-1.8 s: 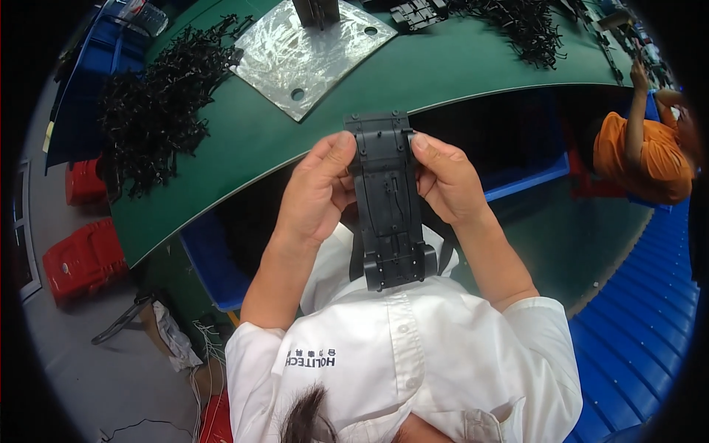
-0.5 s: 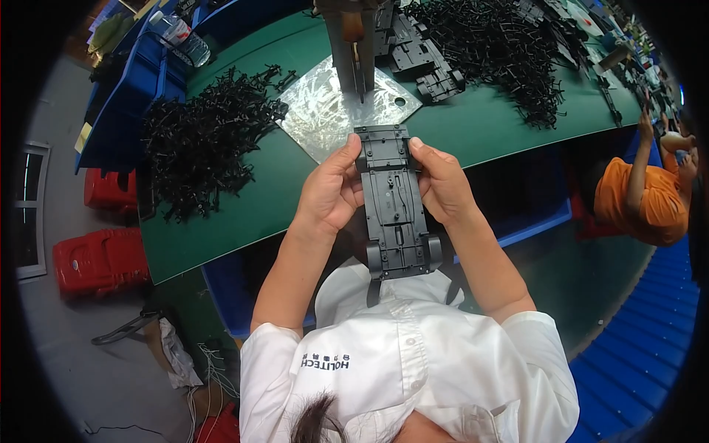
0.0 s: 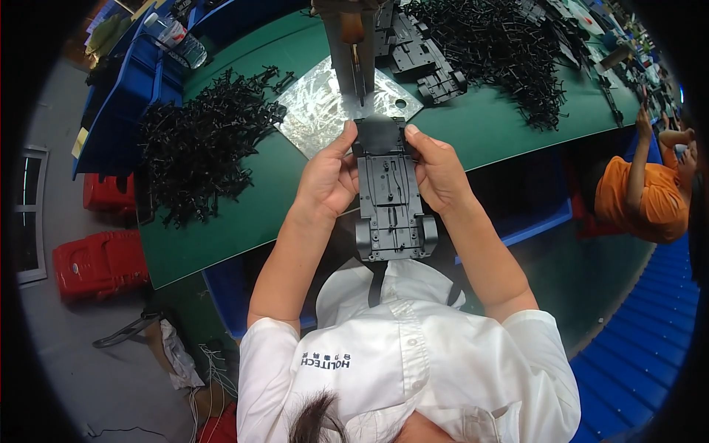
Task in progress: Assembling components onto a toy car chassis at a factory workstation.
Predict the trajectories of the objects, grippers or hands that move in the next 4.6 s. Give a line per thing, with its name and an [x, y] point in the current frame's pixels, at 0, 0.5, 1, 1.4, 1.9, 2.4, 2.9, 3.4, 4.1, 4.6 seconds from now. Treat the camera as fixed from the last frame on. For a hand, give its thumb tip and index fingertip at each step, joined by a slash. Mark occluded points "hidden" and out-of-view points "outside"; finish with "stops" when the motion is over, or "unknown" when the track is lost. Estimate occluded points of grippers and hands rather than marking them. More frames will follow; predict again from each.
black plastic toy car chassis: [389, 185] [386, 172] [387, 166] [387, 165] [386, 163] [385, 162] [384, 162] [383, 157] [382, 154] [383, 149]
left hand: [348, 122]/[368, 132] [346, 111]/[362, 120] [347, 106]/[361, 115] [347, 104]/[361, 113] [346, 103]/[360, 113] [347, 101]/[361, 111] [347, 101]/[361, 111] [346, 99]/[360, 108] [346, 97]/[361, 108] [345, 92]/[362, 107]
right hand: [412, 124]/[394, 136] [410, 115]/[390, 127] [410, 109]/[390, 120] [411, 107]/[390, 118] [411, 106]/[390, 116] [406, 108]/[390, 113] [410, 104]/[391, 113] stops

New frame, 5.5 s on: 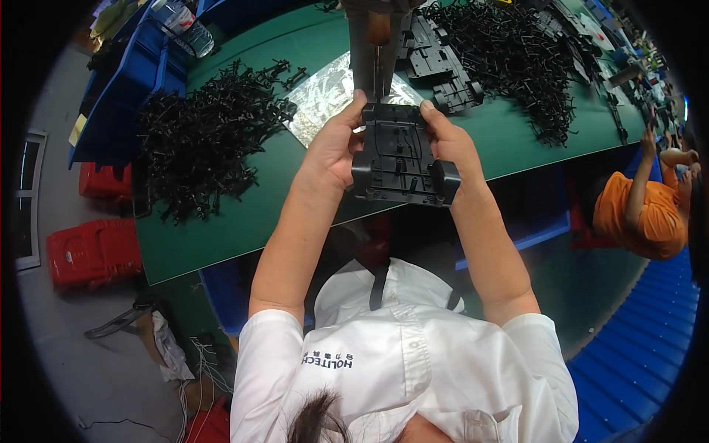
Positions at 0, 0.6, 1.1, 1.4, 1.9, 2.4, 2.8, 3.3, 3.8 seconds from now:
black plastic toy car chassis: [399, 147] [400, 143] [391, 173] [381, 178] [374, 177] [374, 177] [376, 176] stops
left hand: [361, 90]/[379, 111] [360, 89]/[383, 110] [351, 110]/[369, 121] [337, 115]/[358, 124] [329, 114]/[351, 123] [329, 113]/[351, 122] [329, 111]/[353, 121] stops
right hand: [425, 104]/[407, 116] [426, 100]/[406, 113] [416, 117]/[396, 127] [407, 120]/[381, 127] [400, 118]/[373, 129] [402, 118]/[375, 127] [405, 114]/[378, 123] stops

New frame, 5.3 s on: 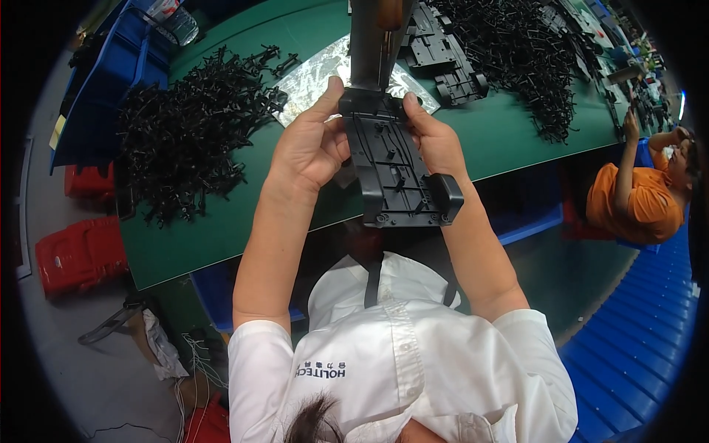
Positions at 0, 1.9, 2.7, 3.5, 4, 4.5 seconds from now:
black plastic toy car chassis: [387, 152] [377, 193] [363, 230] stops
left hand: [334, 80]/[355, 97] [326, 129]/[348, 132] [310, 180]/[323, 181] [306, 183]/[320, 187] [307, 185]/[320, 188] [308, 192]/[325, 183]
right hand: [409, 95]/[384, 106] [403, 124]/[375, 134] [389, 168]/[357, 170] [389, 173]/[356, 170] [387, 170]/[362, 158] [387, 173]/[362, 158]

